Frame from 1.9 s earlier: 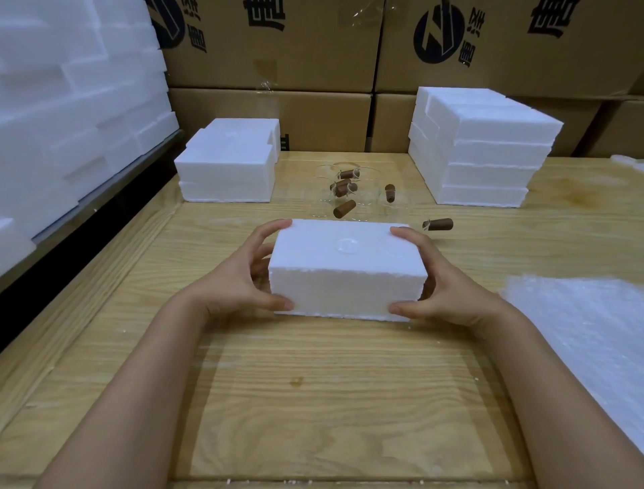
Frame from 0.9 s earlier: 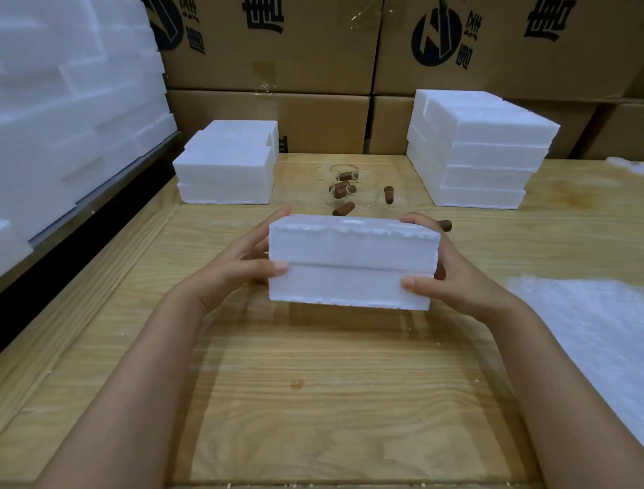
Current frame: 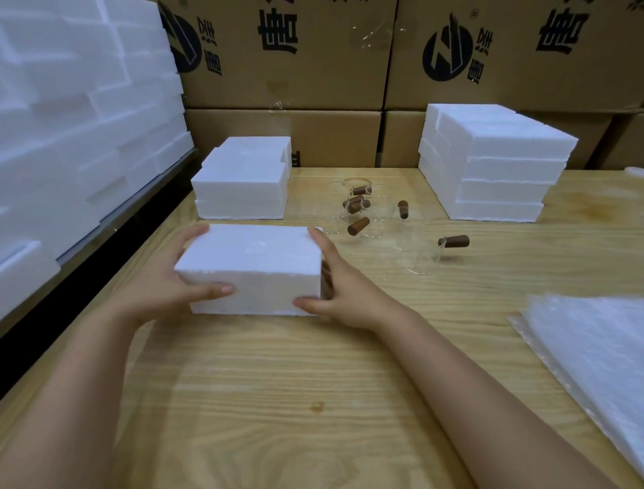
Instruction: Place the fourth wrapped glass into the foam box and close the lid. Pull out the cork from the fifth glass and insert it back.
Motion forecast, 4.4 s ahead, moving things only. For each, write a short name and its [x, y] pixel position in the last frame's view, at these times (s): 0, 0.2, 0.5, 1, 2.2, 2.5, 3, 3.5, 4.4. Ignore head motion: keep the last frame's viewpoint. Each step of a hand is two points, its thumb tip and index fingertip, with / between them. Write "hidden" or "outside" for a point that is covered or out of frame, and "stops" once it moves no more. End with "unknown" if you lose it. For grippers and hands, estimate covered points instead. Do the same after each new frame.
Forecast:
white foam box: [252, 268] [233, 246] [225, 217] [224, 207] stops
glass cup with wooden handle: [424, 249] [424, 249] [424, 249] [424, 249] [427, 249] [408, 266] [372, 280] [376, 268] [379, 273]
left hand: [235, 291]/[213, 223] [218, 263]/[185, 213] [206, 234]/[158, 196] [196, 210]/[172, 190] [360, 274]/[350, 244] [386, 289]/[352, 236] [388, 305]/[368, 264] [387, 295]/[378, 238] [377, 298]/[376, 245]
right hand: [293, 301]/[307, 223] [274, 273]/[294, 208] [272, 246]/[278, 218] [263, 240]/[271, 230] [411, 240]/[436, 228] [392, 256]/[408, 245] [410, 253]/[401, 250] [423, 247]/[408, 253] [351, 286]/[393, 258]

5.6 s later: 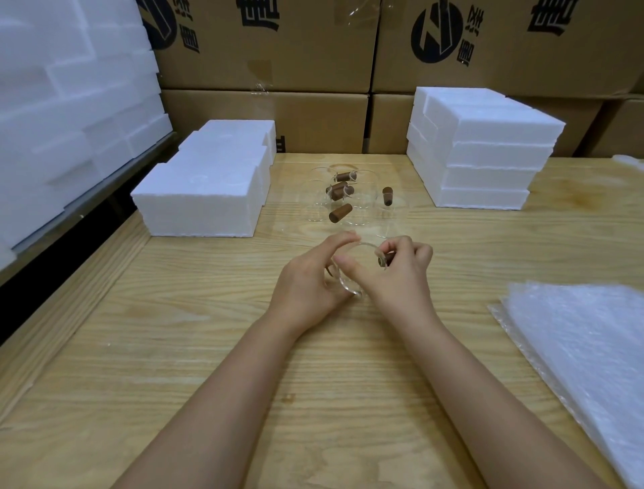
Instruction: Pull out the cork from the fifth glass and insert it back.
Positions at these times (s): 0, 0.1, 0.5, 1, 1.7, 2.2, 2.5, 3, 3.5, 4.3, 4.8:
glass cup with wooden handle: [358, 268] [356, 265] [342, 252] [340, 254] [357, 257] [363, 260] [368, 261] [343, 247] [348, 249] [358, 255] [360, 254]
left hand: [357, 286]/[357, 237] [351, 285]/[356, 236] [355, 280]/[344, 226] [355, 275]/[333, 214] [368, 285]/[355, 222] [373, 281]/[361, 225] [367, 284]/[363, 229] [357, 275]/[342, 220] [366, 279]/[348, 219] [370, 281]/[357, 226] [373, 281]/[361, 216]
right hand: [334, 259]/[374, 250] [326, 272]/[372, 249] [335, 279]/[357, 241] [378, 243]/[377, 234] [392, 237]/[381, 252] [375, 227]/[376, 237] [343, 245]/[376, 236] [337, 271]/[354, 227] [365, 239]/[356, 241] [358, 237]/[370, 243] [397, 235]/[391, 244]

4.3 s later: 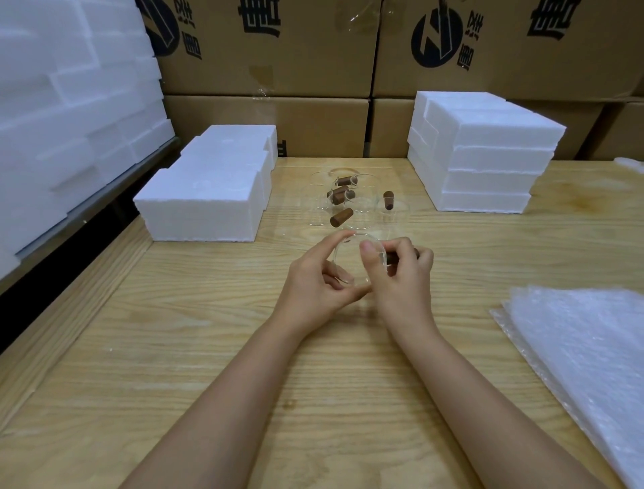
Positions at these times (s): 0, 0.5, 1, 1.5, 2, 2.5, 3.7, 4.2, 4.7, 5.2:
glass cup with wooden handle: [359, 260] [362, 259] [359, 247] [351, 250] [350, 245] [354, 233] [359, 234] [365, 231] [363, 238] [350, 232]
left hand: [371, 286]/[358, 231] [375, 286]/[362, 221] [344, 247]/[359, 246] [349, 256]/[357, 243] [347, 246]/[347, 229] [342, 250]/[337, 216] [344, 250]/[355, 234] [360, 258]/[344, 233] [361, 252]/[358, 244] [366, 258]/[341, 232]
right hand: [360, 242]/[372, 248] [398, 240]/[392, 249] [410, 235]/[407, 234] [398, 234]/[401, 223] [340, 258]/[393, 242] [372, 244]/[366, 243] [379, 239]/[374, 228] [373, 241]/[384, 227] [386, 235]/[355, 234] [359, 238]/[366, 218]

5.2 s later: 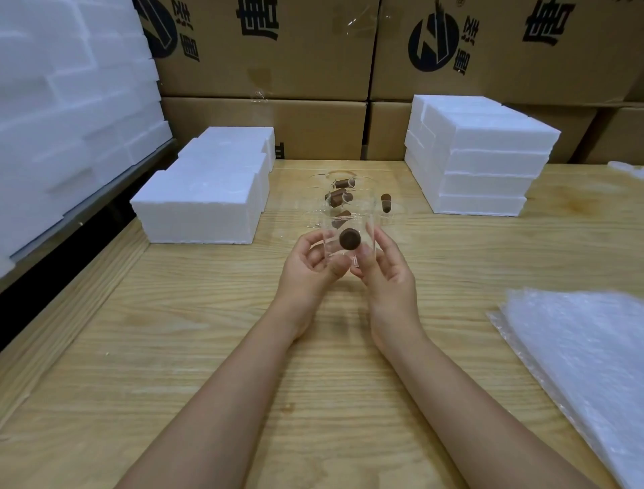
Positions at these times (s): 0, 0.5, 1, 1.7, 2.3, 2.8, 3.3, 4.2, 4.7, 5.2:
glass cup with wooden handle: [348, 235] [344, 241] [333, 242] [350, 256] [345, 256] [336, 245] [370, 257] [366, 268] [369, 270] [362, 272]
left hand: [364, 261]/[339, 235] [352, 250]/[345, 240] [342, 254]/[328, 229] [376, 268]/[338, 236] [337, 242]/[358, 252] [352, 258]/[326, 224] [385, 286]/[352, 233] [377, 274]/[360, 245] [385, 303]/[368, 242] [374, 295]/[362, 240]
right hand: [357, 241]/[364, 220] [362, 242]/[344, 242] [361, 247]/[367, 238] [400, 230]/[397, 249] [362, 245]/[356, 226] [385, 231]/[363, 234] [415, 233]/[392, 264] [425, 237]/[400, 259] [422, 243]/[401, 261] [426, 234]/[402, 255]

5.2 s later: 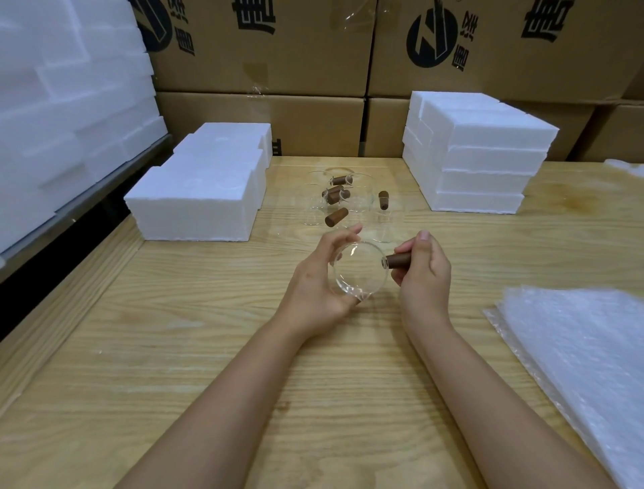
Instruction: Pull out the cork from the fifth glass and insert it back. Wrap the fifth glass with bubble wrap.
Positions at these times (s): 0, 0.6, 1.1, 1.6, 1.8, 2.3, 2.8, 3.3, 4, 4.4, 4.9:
glass cup with wooden handle: [359, 269] [347, 267] [343, 264] [324, 251] [307, 248] [297, 248] [297, 248] [297, 248] [311, 224] [309, 217] [338, 244]
bubble wrap bag: hidden hidden hidden [566, 353] [557, 344] [420, 205] [385, 276] [390, 295] [386, 301] [378, 273] [366, 269]
left hand: [371, 293]/[359, 238] [369, 297]/[345, 250] [359, 290]/[335, 251] [343, 269]/[292, 225] [329, 260]/[269, 218] [321, 256]/[283, 200] [359, 278]/[344, 218] [360, 268]/[358, 268] [347, 260]/[334, 286] [321, 248]/[313, 266] [317, 232]/[304, 258]
right hand: [424, 232]/[400, 253] [387, 234]/[384, 250] [392, 251]/[395, 242] [550, 321]/[583, 324] [564, 312]/[577, 317] [443, 228]/[427, 216] [416, 276]/[409, 280] [376, 225]/[357, 228] [341, 217]/[342, 216] [364, 225]/[351, 236] [368, 240]/[375, 246]

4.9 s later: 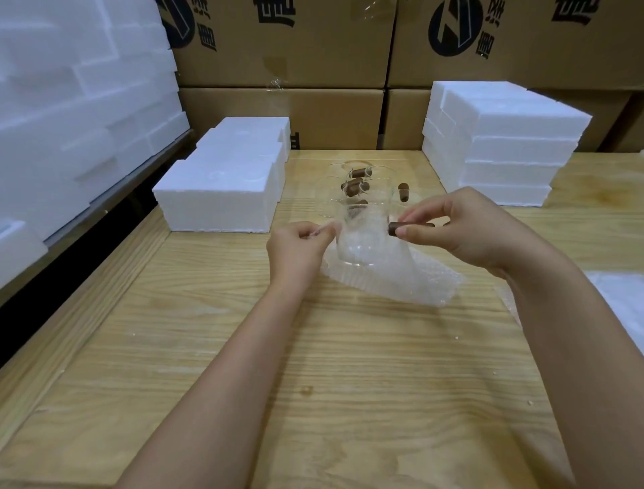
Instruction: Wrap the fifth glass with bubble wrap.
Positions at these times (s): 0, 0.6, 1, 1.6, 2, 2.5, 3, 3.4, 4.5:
glass cup with wooden handle: [362, 233] [376, 245] [412, 219] [371, 231] [369, 241] [367, 243] [348, 233] [373, 239] [381, 265]
bubble wrap bag: [387, 260] [389, 249] [395, 216] [387, 225] [378, 219] [380, 225] [367, 201] [400, 197] [382, 248]
left hand: [338, 223]/[326, 249] [370, 207]/[373, 209] [319, 203]/[315, 198] [372, 228]/[366, 209] [375, 221]/[369, 203] [376, 234]/[371, 215] [358, 219]/[369, 206] [372, 227]/[379, 213] [379, 265]/[383, 235]
right hand: [391, 231]/[397, 237] [402, 231]/[411, 236] [444, 212]/[429, 207] [413, 214]/[407, 224] [369, 234]/[375, 235] [403, 237]/[402, 238] [438, 221]/[403, 208] [424, 191]/[423, 192] [382, 240]/[392, 238]

